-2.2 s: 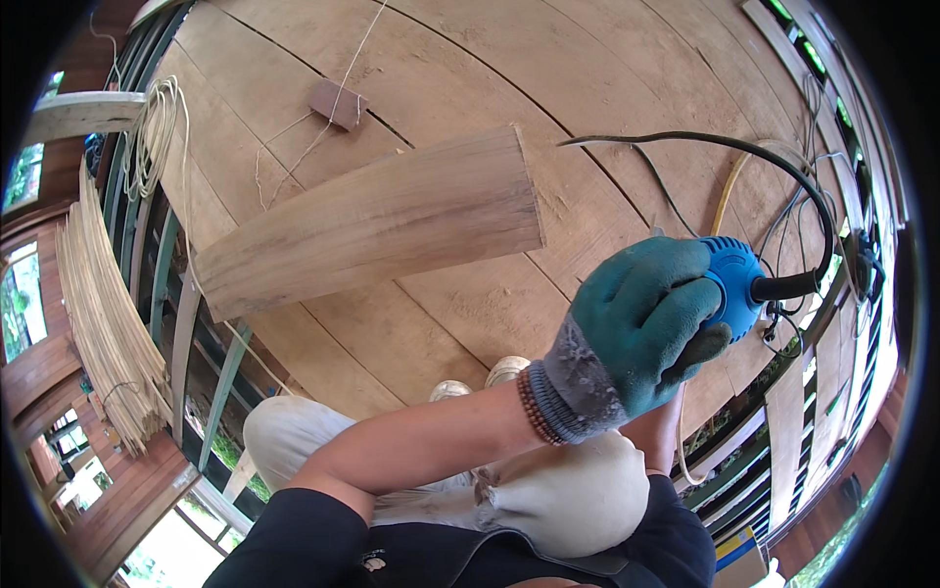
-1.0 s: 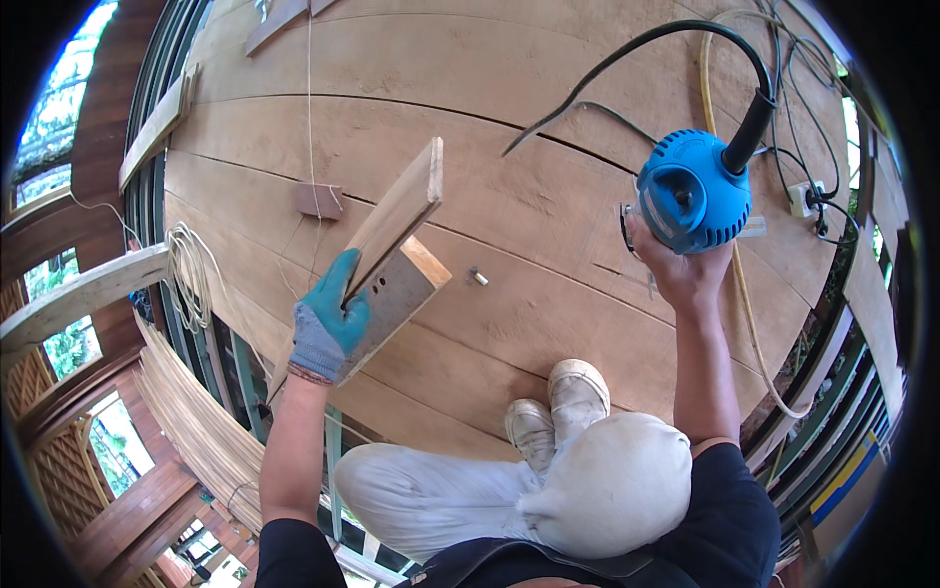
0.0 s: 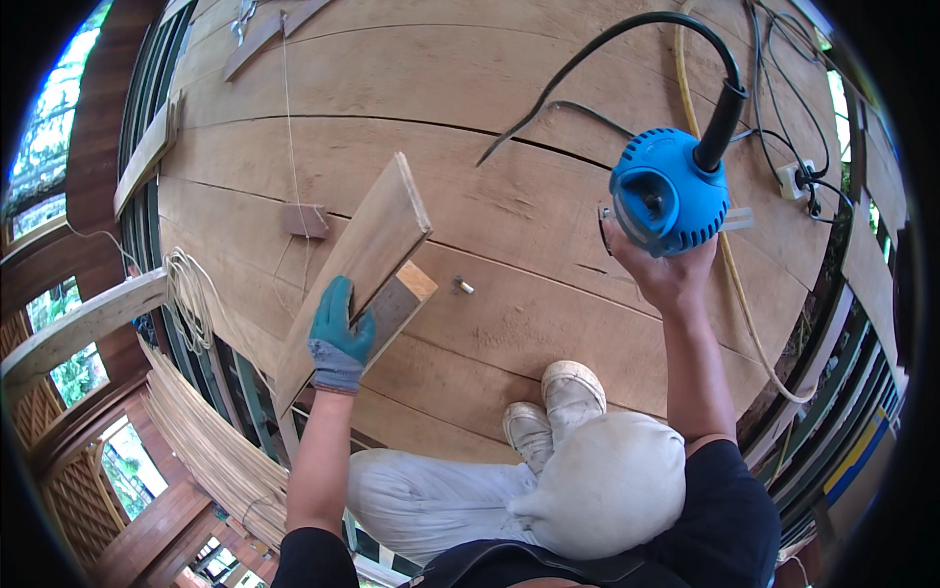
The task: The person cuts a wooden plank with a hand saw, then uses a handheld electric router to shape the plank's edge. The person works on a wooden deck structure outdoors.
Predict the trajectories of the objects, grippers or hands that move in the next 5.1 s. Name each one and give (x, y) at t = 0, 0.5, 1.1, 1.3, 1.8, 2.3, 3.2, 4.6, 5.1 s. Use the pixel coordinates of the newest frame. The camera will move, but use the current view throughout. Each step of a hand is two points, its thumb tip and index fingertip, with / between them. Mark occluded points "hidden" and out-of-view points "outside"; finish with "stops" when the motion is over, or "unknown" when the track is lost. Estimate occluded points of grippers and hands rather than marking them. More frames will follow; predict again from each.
blue electric trim router: (664, 196) (664, 201) (691, 222) (700, 228) (663, 212) (596, 234) (481, 192) (462, 201) (452, 206)
wide wooden plank: (352, 272) (338, 279) (336, 268) (355, 296) (364, 312) (320, 348) (371, 326) stops
left hand: (365, 314)/(345, 279) (360, 313)/(332, 288) (261, 248)/(262, 253) (323, 264)/(321, 270) (350, 261)/(331, 246) (571, 268)/(531, 231) (349, 286)/(337, 286) (345, 291)/(334, 297) (343, 291)/(334, 296)
right hand: (611, 224)/(636, 187) (609, 231)/(634, 187) (634, 248)/(657, 193) (639, 251)/(663, 196) (598, 245)/(618, 180) (564, 257)/(574, 212) (445, 225)/(458, 152) (441, 229)/(444, 161) (429, 237)/(436, 163)

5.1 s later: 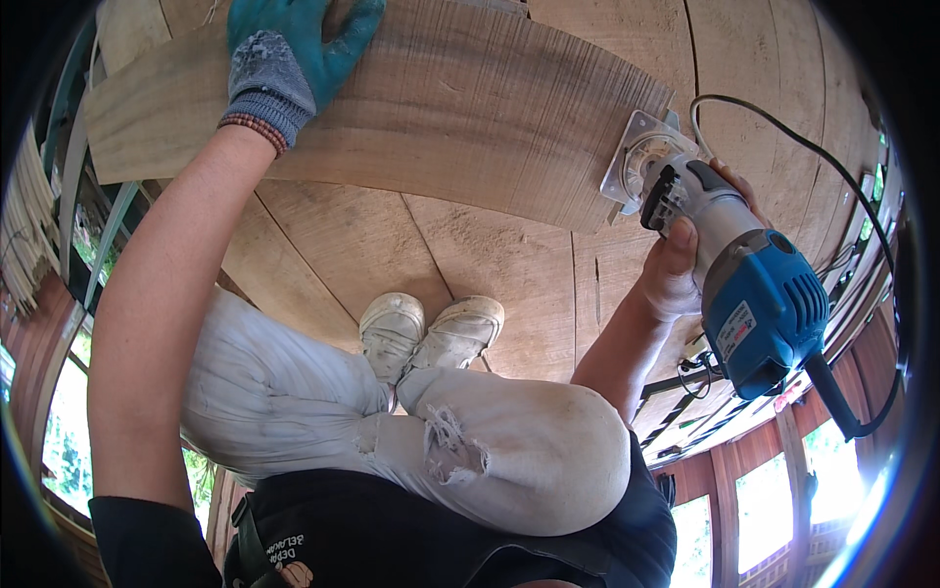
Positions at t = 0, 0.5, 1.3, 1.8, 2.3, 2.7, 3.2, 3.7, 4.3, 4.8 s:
blue electric trim router: (736, 265) (735, 265) (733, 263) (732, 263) (731, 258) (738, 251) (745, 241) (759, 217) (775, 193) (778, 183)
wide wooden plank: (389, 97) (391, 96) (391, 96) (391, 95) (391, 90) (390, 90) (389, 90) (380, 91) (374, 88) (372, 88)
right hand: (678, 211)/(747, 188) (677, 215)/(747, 185) (671, 209)/(749, 185) (669, 208)/(746, 184) (670, 205)/(745, 181) (678, 200)/(746, 177) (673, 177)/(748, 163) (697, 160)/(752, 141) (712, 139)/(770, 126) (719, 129)/(766, 113)

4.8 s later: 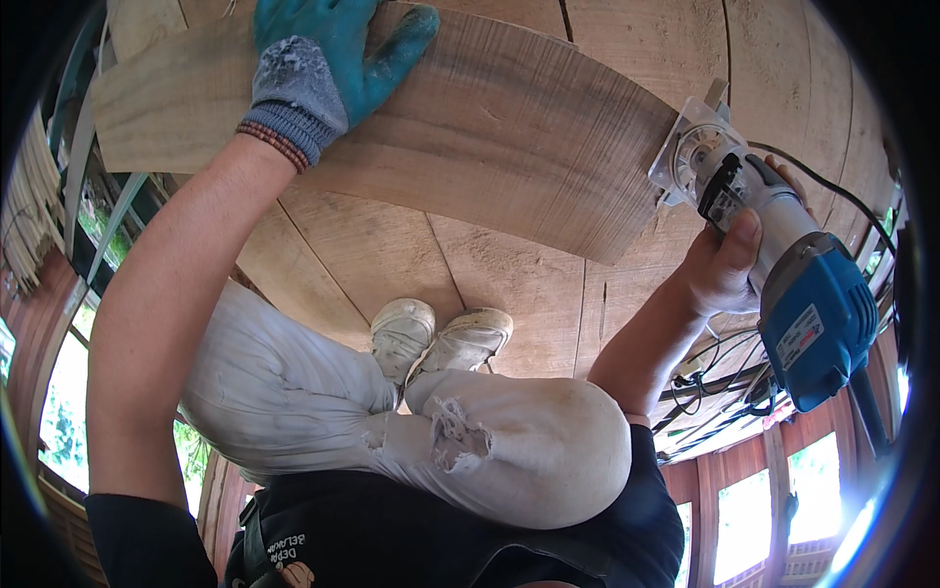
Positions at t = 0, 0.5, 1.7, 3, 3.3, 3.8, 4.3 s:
blue electric trim router: (792, 262) (793, 264) (786, 272) (748, 305) (741, 311) (729, 325) (707, 338)
left hand: (415, 25)/(382, 6) (416, 24)/(382, 5) (419, 19)/(378, 10) (416, 12)/(378, 1) (414, 9)/(371, 2) (413, 6)/outside (412, 1)/outside
right hand: (748, 207)/(794, 185) (746, 199)/(795, 178) (744, 217)/(791, 190) (699, 245)/(765, 231) (690, 251)/(761, 236) (686, 278)/(752, 252) (659, 291)/(739, 280)

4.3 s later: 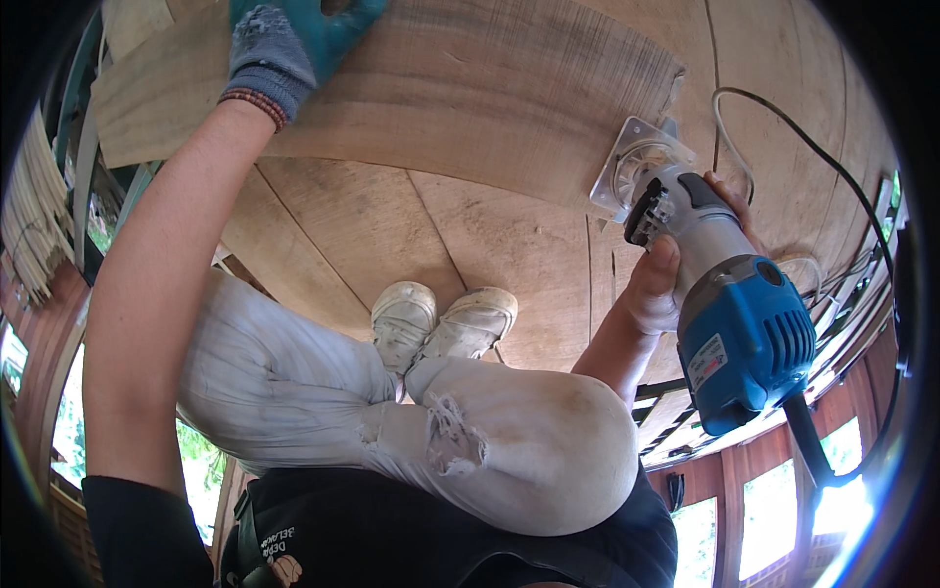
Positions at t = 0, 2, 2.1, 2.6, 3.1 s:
blue electric trim router: (721, 282) (750, 258) (761, 245) (786, 209) (806, 188)
right hand: (658, 230)/(747, 217) (678, 205)/(756, 174) (702, 192)/(763, 160) (725, 151)/(780, 131) (743, 121)/(792, 112)

